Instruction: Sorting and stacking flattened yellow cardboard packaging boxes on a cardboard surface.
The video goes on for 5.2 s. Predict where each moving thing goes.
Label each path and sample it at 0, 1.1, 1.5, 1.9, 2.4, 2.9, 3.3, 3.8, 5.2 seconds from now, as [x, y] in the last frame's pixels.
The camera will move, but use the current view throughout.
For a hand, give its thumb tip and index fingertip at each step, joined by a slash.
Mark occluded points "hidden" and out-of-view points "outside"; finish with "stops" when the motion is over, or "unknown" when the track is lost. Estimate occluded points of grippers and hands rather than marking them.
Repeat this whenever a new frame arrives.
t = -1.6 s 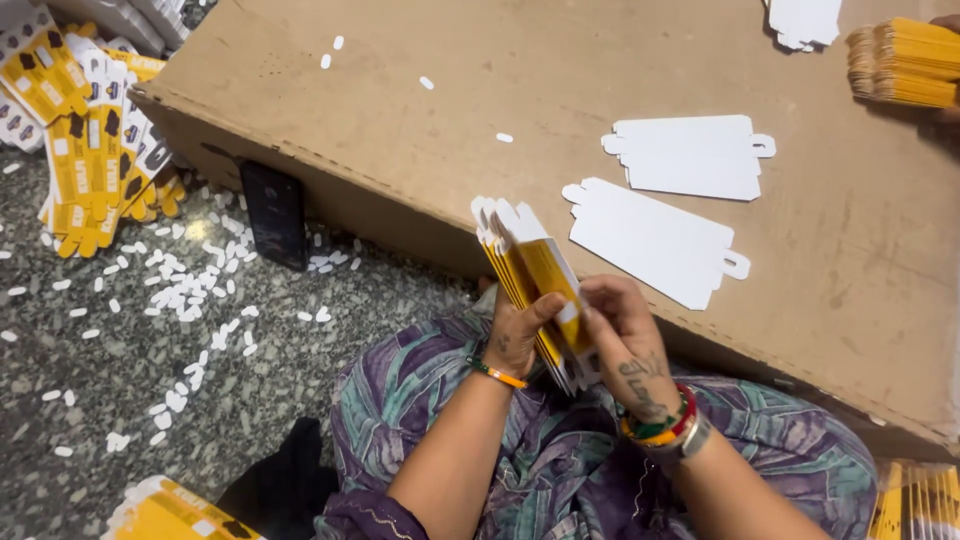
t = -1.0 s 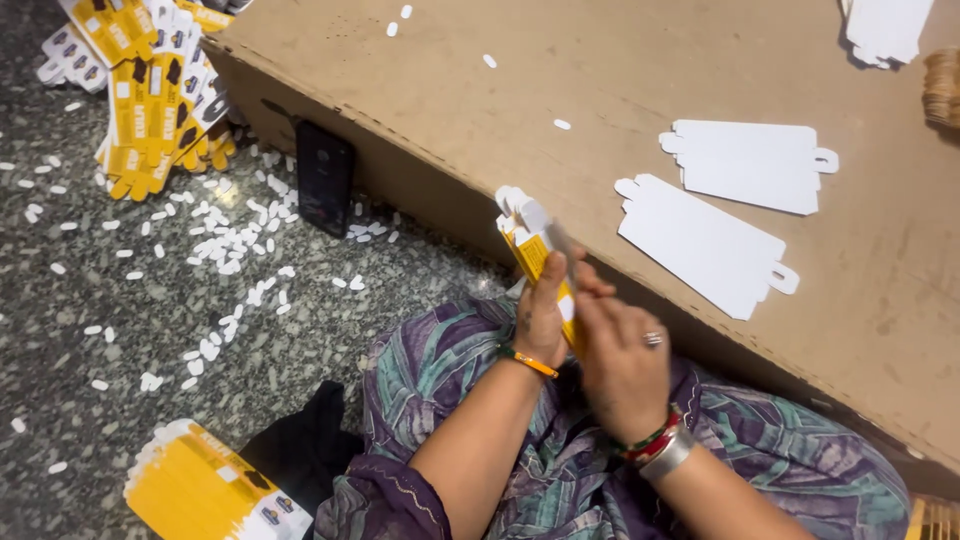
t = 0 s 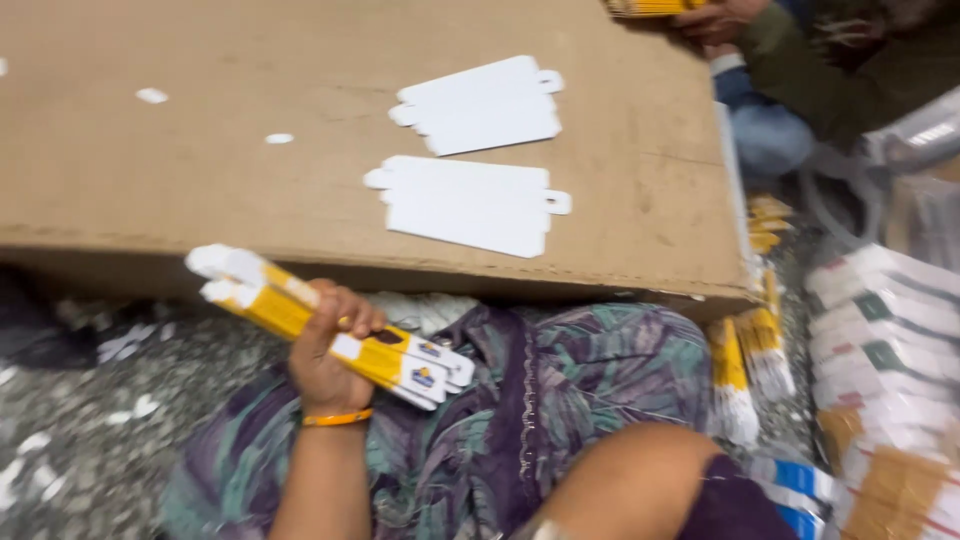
bundle of folded yellow boxes: [333, 328] [357, 338] [354, 338] [357, 344] [356, 338] [359, 351] [330, 339] [303, 337] [360, 350]
flat white-backed box blank: [468, 204] [468, 204] [468, 204] [451, 219] [449, 219] [330, 289] [347, 310] [306, 316] [360, 339]
left hand: [323, 302]/[329, 297] [348, 304]/[354, 297] [347, 304]/[353, 300] [335, 309]/[355, 303] [341, 307]/[353, 311] [346, 321]/[351, 294] [338, 306]/[337, 271] [314, 305]/[331, 295] [328, 321]/[368, 316]
right hand: outside [510, 239]/[505, 240] [498, 216]/[502, 244] [463, 261]/[466, 219] [472, 237]/[462, 229] [435, 305]/[412, 287] [383, 340]/[389, 284] [391, 390]/[351, 349] [414, 385]/[421, 391]

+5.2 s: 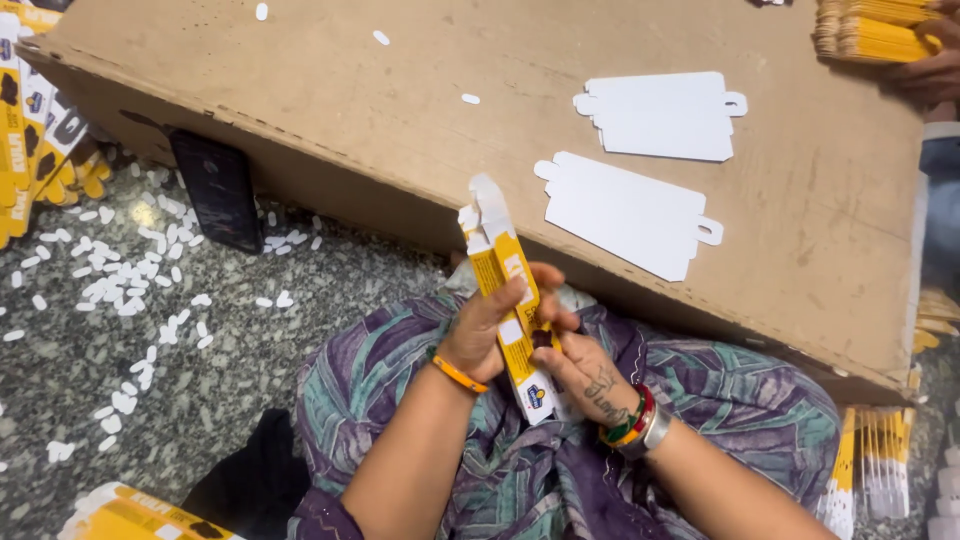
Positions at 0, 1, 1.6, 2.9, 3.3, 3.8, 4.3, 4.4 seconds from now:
bundle of folded yellow boxes: [510, 303] [495, 284] [474, 266] [493, 289] [479, 287] [469, 293] [498, 295] [500, 291]
flat white-backed box blank: [626, 214] [524, 268] [483, 258] hidden hidden hidden hidden hidden
flat white-backed box blank: hidden [607, 215] [607, 215] [536, 240] [505, 268] [477, 282] hidden hidden
left hand: [510, 265]/[538, 273] [521, 274]/[520, 244] [475, 251]/[496, 240] [498, 255]/[496, 244] [501, 261]/[497, 229] [459, 259]/[477, 252] [481, 248]/[492, 248] [482, 246]/[492, 246]
right hand: [539, 354]/[539, 362] [565, 301]/[554, 278] [526, 331]/[521, 294] [586, 268]/[574, 246] [528, 305]/[548, 257] [542, 320]/[544, 303] [654, 169]/[697, 126] [646, 191]/[686, 155]

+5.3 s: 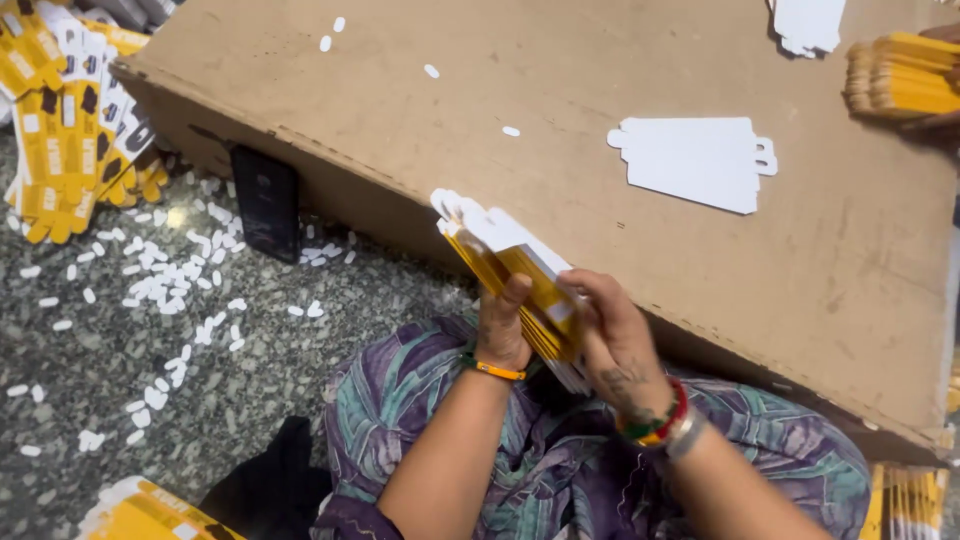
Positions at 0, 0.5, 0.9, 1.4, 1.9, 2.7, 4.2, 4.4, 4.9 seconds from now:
bundle of folded yellow boxes: [510, 294] [496, 294] [510, 308] [529, 308] [531, 287] [523, 280] [514, 295] [512, 298] [521, 305]
flat white-backed box blank: [537, 278] [506, 283] [523, 304] [570, 289] hidden hidden hidden hidden hidden
flat white-backed box blank: [691, 162] [691, 162] [691, 162] [691, 162] [691, 168] [607, 221] [526, 290] [525, 292] hidden
left hand: [532, 275]/[521, 243] [500, 260]/[520, 246] [502, 269]/[522, 262] [532, 286]/[560, 278] [548, 275]/[551, 269] [542, 273]/[539, 264] [520, 276]/[538, 264] [516, 270]/[540, 255] [521, 263]/[525, 259]
right hand: [584, 305]/[566, 271] [548, 329]/[555, 291] [568, 346]/[562, 355] [564, 364]/[555, 374] [668, 225]/[703, 182] [660, 265]/[637, 243] [563, 345]/[557, 361] [556, 349]/[560, 366] [623, 260]/[630, 213]

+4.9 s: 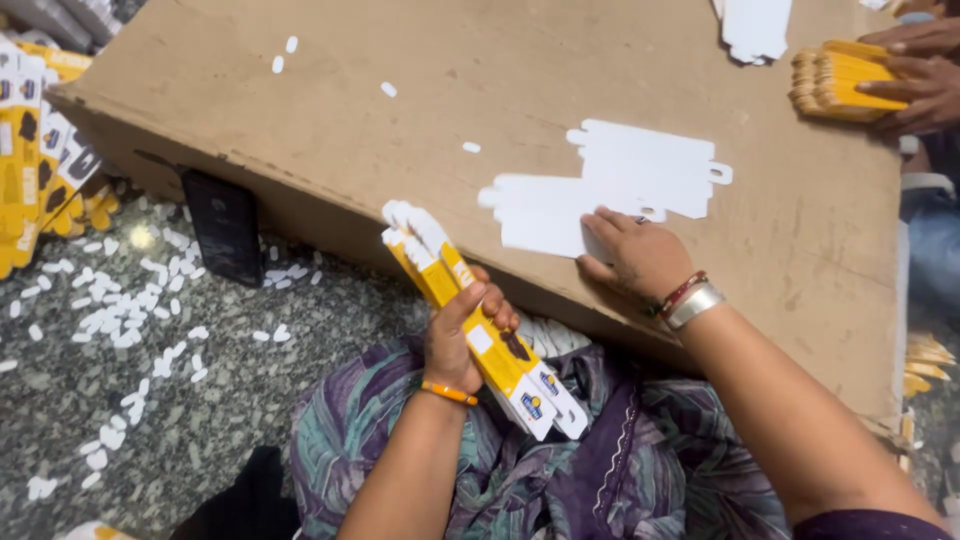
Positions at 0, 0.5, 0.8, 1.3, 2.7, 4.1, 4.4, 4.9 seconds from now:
bundle of folded yellow boxes: [480, 321] [470, 307] [452, 296] [454, 302] [467, 305] [494, 331] [561, 217] [572, 228]
flat white-backed box blank: [559, 214] [495, 289] [481, 281] [462, 292] hidden hidden hidden hidden
flat white-backed box blank: hidden [569, 229] [569, 229] [569, 229] [489, 281] [506, 341] hidden hidden
left hand: [475, 279]/[480, 273] [483, 284]/[484, 268] [485, 290]/[470, 254] [478, 294]/[484, 272] [484, 290]/[483, 261] [505, 327]/[501, 282] [557, 259]/[512, 175] [550, 244]/[540, 212]
right hand: [583, 263]/[586, 215] [576, 303]/[552, 269] [521, 327]/[500, 292] [516, 358]/[506, 321] [549, 292]/[528, 270] [535, 364]/[529, 345] [587, 261]/[619, 250] [604, 264]/[623, 218]

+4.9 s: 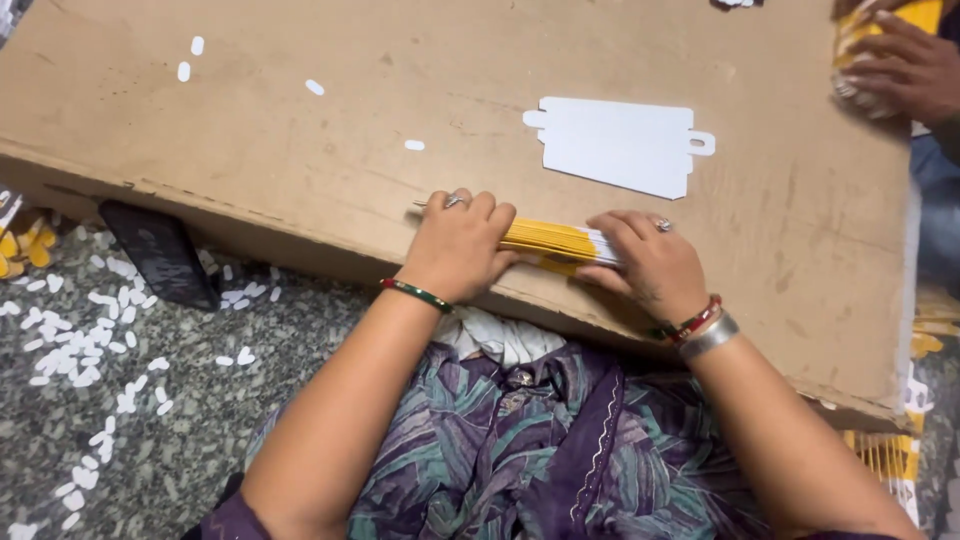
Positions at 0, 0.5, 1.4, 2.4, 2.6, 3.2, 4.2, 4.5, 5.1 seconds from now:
bundle of folded yellow boxes: [540, 239] [543, 240] [542, 233] [475, 319] [464, 349] [446, 310] [396, 316] [462, 311] [560, 237]
flat white-backed box blank: [618, 145] [618, 145] [618, 145] [618, 145] [618, 145] [615, 181] [408, 297] hidden hidden
left hand: [518, 256]/[504, 222] [521, 260]/[495, 226] [521, 249]/[499, 213] [513, 373]/[525, 294] [502, 385]/[505, 337] [473, 317]/[467, 278] [443, 325]/[448, 291] [500, 335]/[498, 320] [549, 253]/[529, 224]
right hand: [576, 276]/[595, 224] [563, 274]/[597, 250] [582, 266]/[605, 209] [516, 369]/[491, 336] [505, 382]/[484, 359] [614, 224]/[624, 210] [459, 358]/[456, 334] [522, 345]/[519, 303] [575, 262]/[589, 228]

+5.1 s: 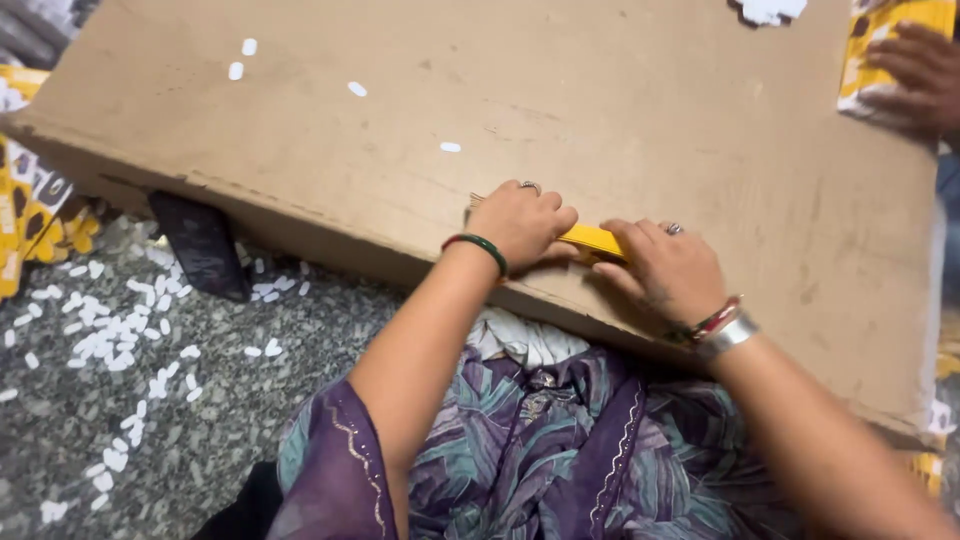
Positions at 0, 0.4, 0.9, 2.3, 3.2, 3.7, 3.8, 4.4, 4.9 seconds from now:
bundle of folded yellow boxes: [585, 241] [600, 253] [623, 248] [632, 248] [618, 168] [619, 185] [615, 189] [616, 167] [628, 189]
thick stack of folded yellow boxes: hidden hidden hidden [259, 385] [601, 223] [604, 222] [603, 225] [607, 206] [621, 227]
left hand: [573, 257]/[553, 227] [575, 273]/[556, 240] [320, 380]/[297, 337] [289, 405]/[219, 381] [584, 262]/[640, 189] [587, 269]/[616, 166] [585, 270]/[606, 161] [505, 113]/[475, 79] [598, 269]/[607, 169]
right hand: [600, 267]/[616, 234] [611, 282]/[640, 260] [628, 282]/[658, 270] [640, 271]/[675, 267] [633, 205]/[635, 183] [596, 275]/[632, 176] [595, 279]/[633, 174] [603, 270]/[636, 165] [620, 275]/[658, 171]

